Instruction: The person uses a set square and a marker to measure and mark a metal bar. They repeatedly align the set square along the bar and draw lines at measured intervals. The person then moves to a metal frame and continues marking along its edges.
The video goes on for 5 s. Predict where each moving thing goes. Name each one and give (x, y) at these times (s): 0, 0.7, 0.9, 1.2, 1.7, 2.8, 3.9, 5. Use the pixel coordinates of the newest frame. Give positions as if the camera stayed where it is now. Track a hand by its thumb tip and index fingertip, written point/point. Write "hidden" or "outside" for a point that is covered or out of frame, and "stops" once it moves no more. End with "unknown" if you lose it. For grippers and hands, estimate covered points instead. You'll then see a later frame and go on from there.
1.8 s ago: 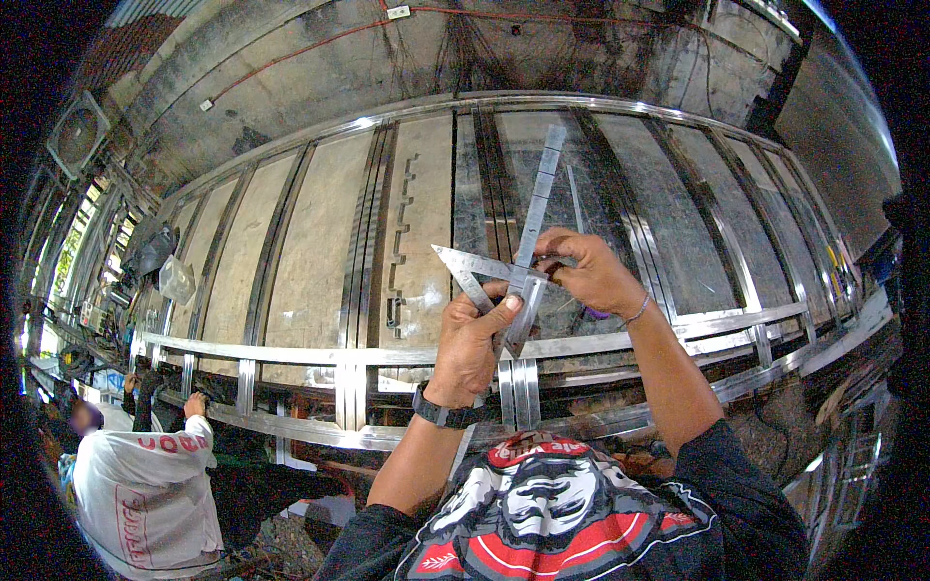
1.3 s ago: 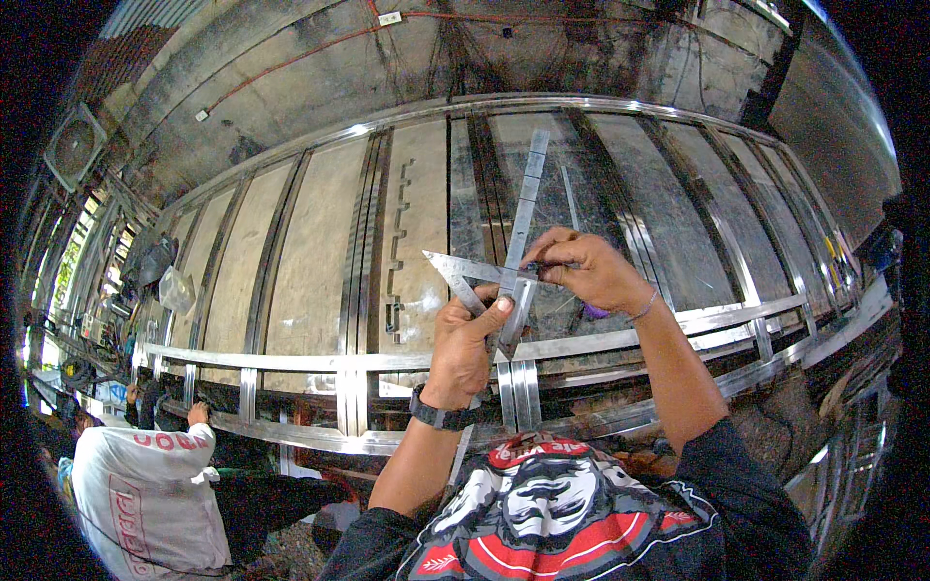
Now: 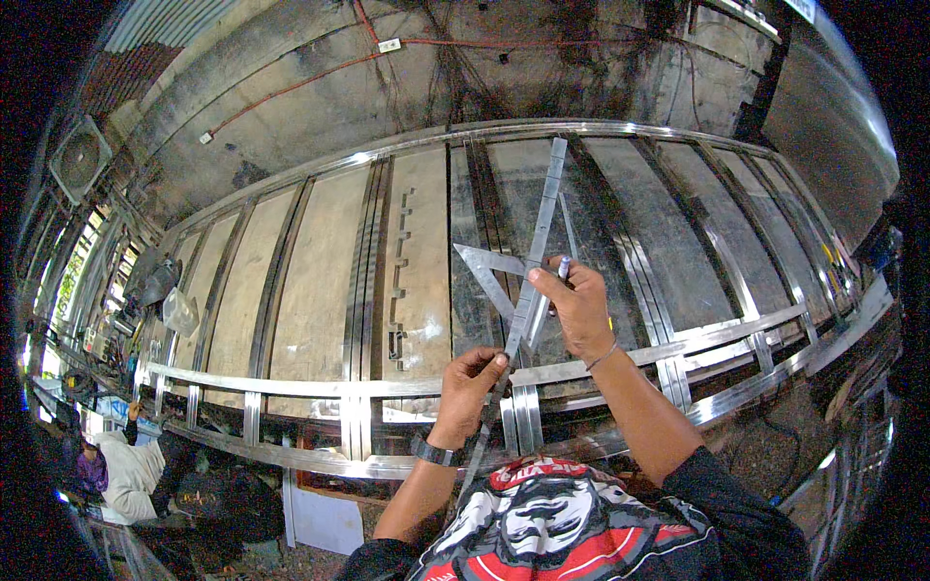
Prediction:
metal triangular set square: (507, 285) (496, 307) (494, 307) (493, 307) (491, 306) (473, 297) (489, 319) (490, 319)
long flat metal bar with marks: (523, 305) (519, 288) (519, 282) (520, 279) (514, 274) (493, 268) (516, 282) (519, 283)
marker pen with purple end: (561, 276) (552, 304) (551, 303) (551, 301) (546, 299) (539, 304) (550, 288) (552, 292)
left hand: (504, 359)/(507, 357) (506, 330)/(504, 329) (505, 328)/(503, 329) (505, 323)/(508, 317) (500, 321)/(504, 316) (482, 313)/(487, 311) (497, 336)/(503, 337) (496, 337)/(502, 337)
right hand: (533, 277)/(539, 275) (527, 300)/(524, 302) (526, 302)/(521, 305) (525, 303)/(520, 300) (519, 301)/(514, 299) (512, 307)/(509, 297) (537, 302)/(522, 287) (539, 306)/(528, 297)

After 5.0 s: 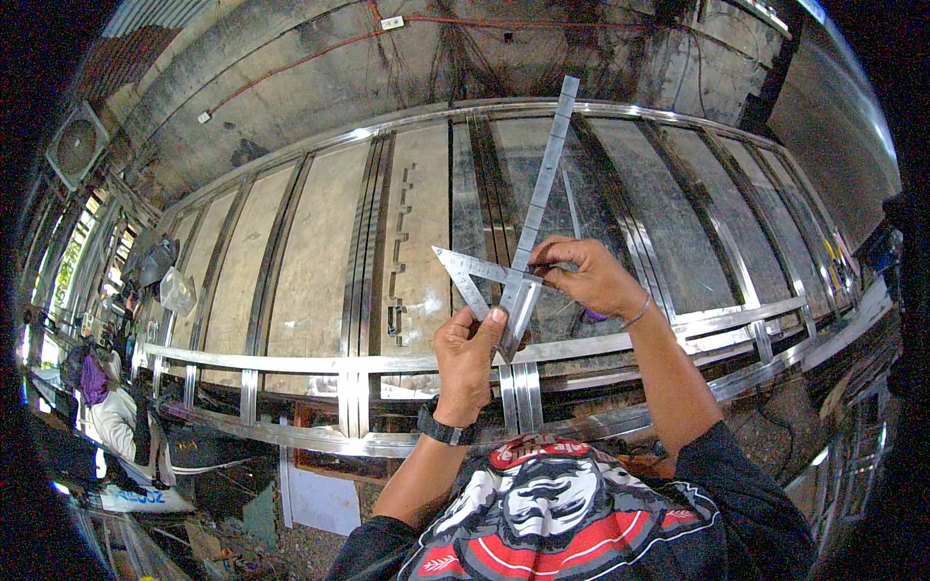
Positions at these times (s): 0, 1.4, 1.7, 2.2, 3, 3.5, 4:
long flat metal bar with marks: (523, 256) (523, 264) (522, 262) (519, 244) (515, 233) stops
marker pen with purple end: (557, 266) (552, 281) (553, 279) (540, 296) stops
left hand: (499, 310)/(505, 311) (501, 325)/(502, 325) (502, 335)/(500, 340) (507, 314)/(503, 301) (500, 303)/(501, 298) stops
right hand: (543, 280)/(532, 270) (523, 283)/(522, 285) (524, 282)/(524, 285) (516, 299)/(513, 300) (513, 296)/(507, 299) stops

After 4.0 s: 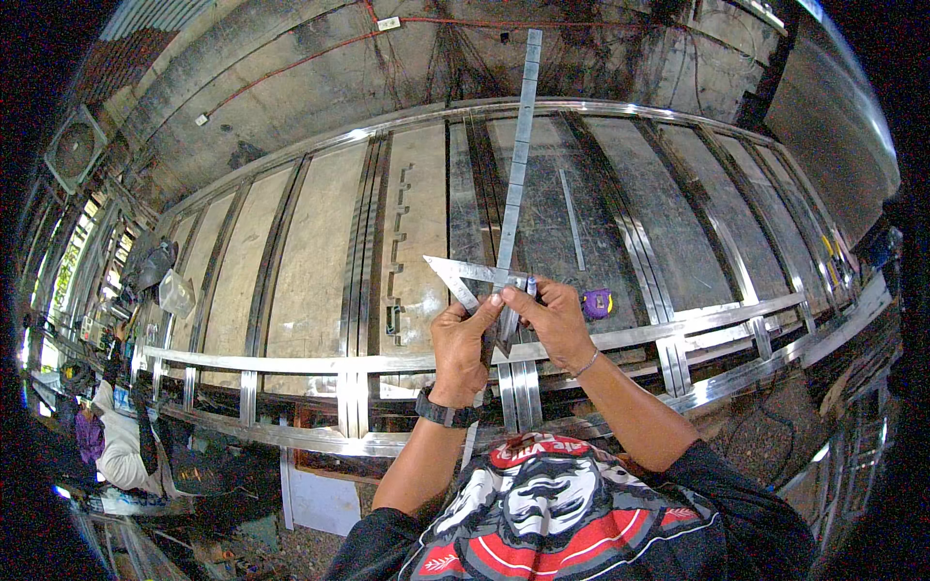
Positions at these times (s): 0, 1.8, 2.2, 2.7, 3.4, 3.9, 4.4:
metal triangular set square: (484, 293) (482, 306) (487, 301) (487, 301) (487, 302) (492, 296) (510, 278)
long flat metal bar with marks: (510, 232) (511, 242) (523, 236) (523, 236) (522, 236) (523, 236) (532, 253)
marker pen with purple end: (532, 290) (550, 275) (548, 270) (546, 274) (548, 278) (542, 287) (556, 269)
left hand: (497, 299)/(495, 293) (495, 310)/(492, 306) (503, 310)/(498, 308) (501, 309)/(498, 307) (501, 310)/(499, 309) (505, 304)/(502, 300) (502, 329)/(508, 328)
right hand: (508, 294)/(503, 297) (544, 279)/(530, 271) (534, 285)/(519, 270) (533, 289)/(518, 277) (545, 286)/(539, 278) (518, 294)/(519, 290) (526, 270)/(530, 275)

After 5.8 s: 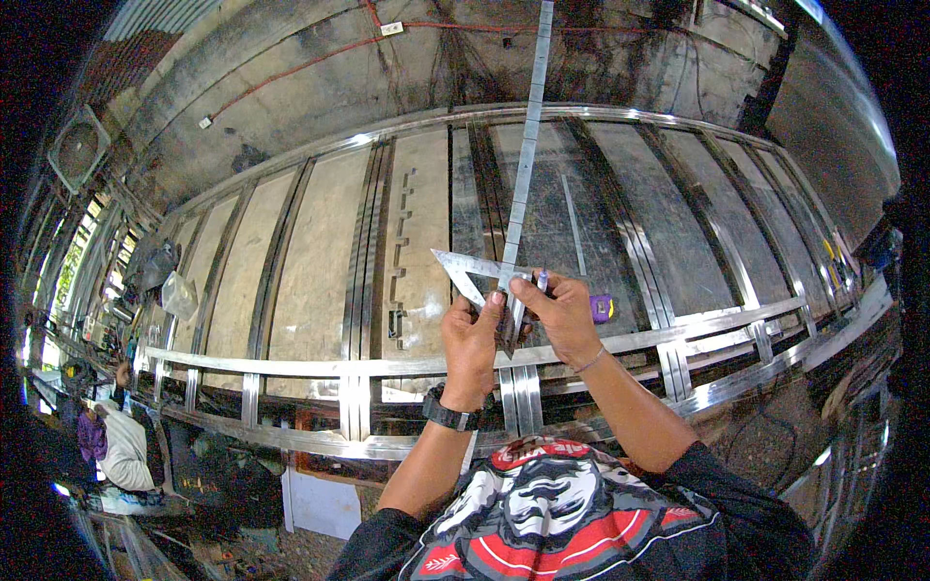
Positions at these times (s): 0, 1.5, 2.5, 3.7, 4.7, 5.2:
long flat metal bar with marks: (517, 218) (508, 213) (525, 212) (535, 216) (520, 220) (533, 236)
marker pen with purple end: (542, 283) (548, 280) (542, 273) (547, 278) (569, 270) (548, 287)
left hand: (499, 291)/(503, 295) (489, 297)/(489, 297) (491, 308)/(492, 303) (497, 311)/(498, 310) (489, 311)/(490, 311) (505, 316)/(508, 308)
right hand: (515, 285)/(510, 286) (526, 280)/(513, 280) (534, 285)/(522, 272) (535, 289)/(532, 281) (557, 282)/(553, 269) (518, 290)/(517, 297)

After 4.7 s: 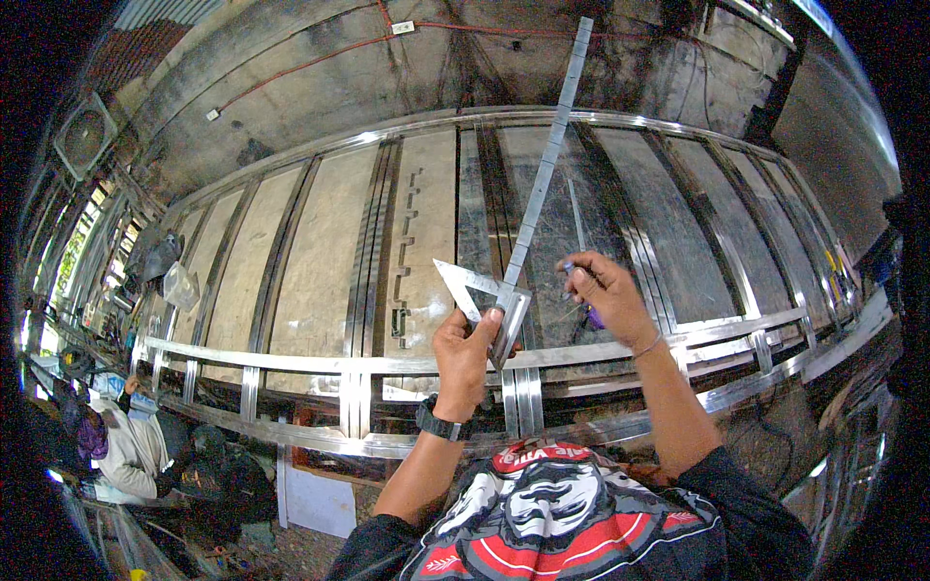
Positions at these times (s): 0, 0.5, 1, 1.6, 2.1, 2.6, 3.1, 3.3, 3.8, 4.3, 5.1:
metal triangular set square: (487, 304) (507, 296) (511, 288) (504, 298) (500, 301) (496, 301) (497, 300) (496, 303) stops
long flat metal bar with marks: (530, 222) (543, 239) (548, 228) (547, 212) (544, 209) (534, 206) (536, 203) (535, 204) (536, 204) (533, 203) (552, 203)
marker pen with purple end: (577, 275) (555, 291) (561, 282) (554, 297) (551, 299) (547, 298) (547, 298) (546, 300) (545, 302) (562, 301) (556, 285)
left hand: (497, 312)/(497, 312) (512, 317)/(515, 310) (512, 327)/(514, 324) (515, 303)/(516, 304) (515, 303)/(514, 307) (509, 302)/(508, 308) (509, 303)/(509, 308) (509, 304)/(508, 308) (512, 304)/(509, 307) (505, 304)/(500, 303) (510, 311)/(503, 316)
right hand: (564, 285)/(561, 272) (526, 292)/(524, 299) (532, 285)/(536, 292) (524, 302)/(522, 305) (522, 304)/(516, 304) (516, 304)/(511, 305) (517, 304)/(512, 305) (516, 305)/(512, 307) (515, 306)/(514, 306) (561, 283)/(536, 283) (546, 297)/(534, 285)

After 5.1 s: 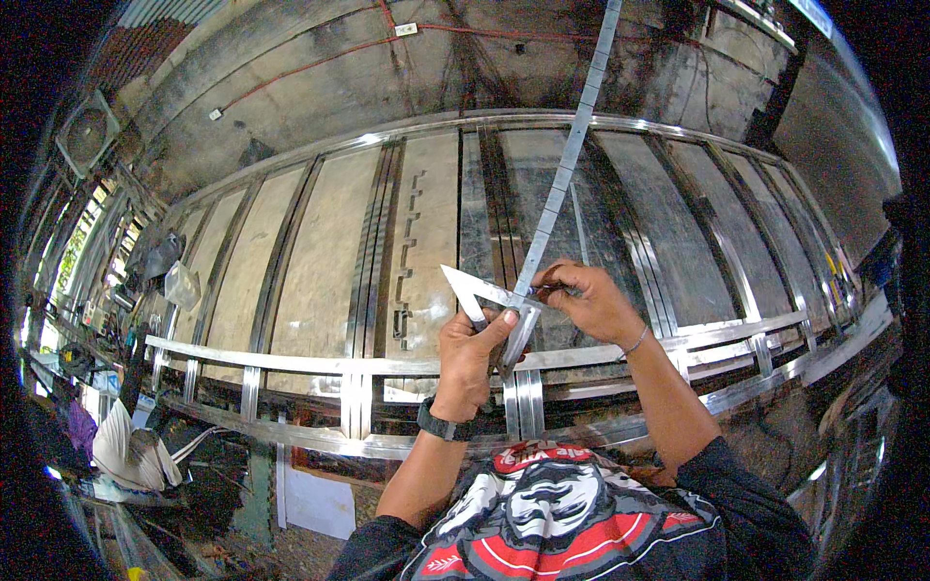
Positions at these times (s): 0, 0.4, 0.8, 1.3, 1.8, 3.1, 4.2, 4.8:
metal triangular set square: (497, 311) (498, 310) (498, 312) (490, 313) (500, 309) (553, 293) (466, 199) (467, 209)
long flat metal bar with marks: (554, 206) (562, 207) (565, 211) (551, 209) (544, 226) (487, 215) hidden (537, 110)
marker pen with purple end: (558, 288) (559, 290) (556, 295) (581, 281) (550, 307) (591, 300) (518, 193) (566, 203)
left hand: (512, 313)/(505, 319) (513, 315)/(507, 321) (513, 315)/(505, 322) (507, 312)/(501, 322) (505, 312)/(508, 315) (471, 311)/(460, 293) (417, 138)/(438, 133) (474, 240)/(465, 217)
right hand: (548, 300)/(536, 288) (547, 301)/(536, 290) (551, 302)/(543, 294) (559, 293)/(557, 279) (523, 312)/(522, 310) (579, 304)/(585, 293) (490, 201)/(494, 174) (516, 191)/(514, 189)

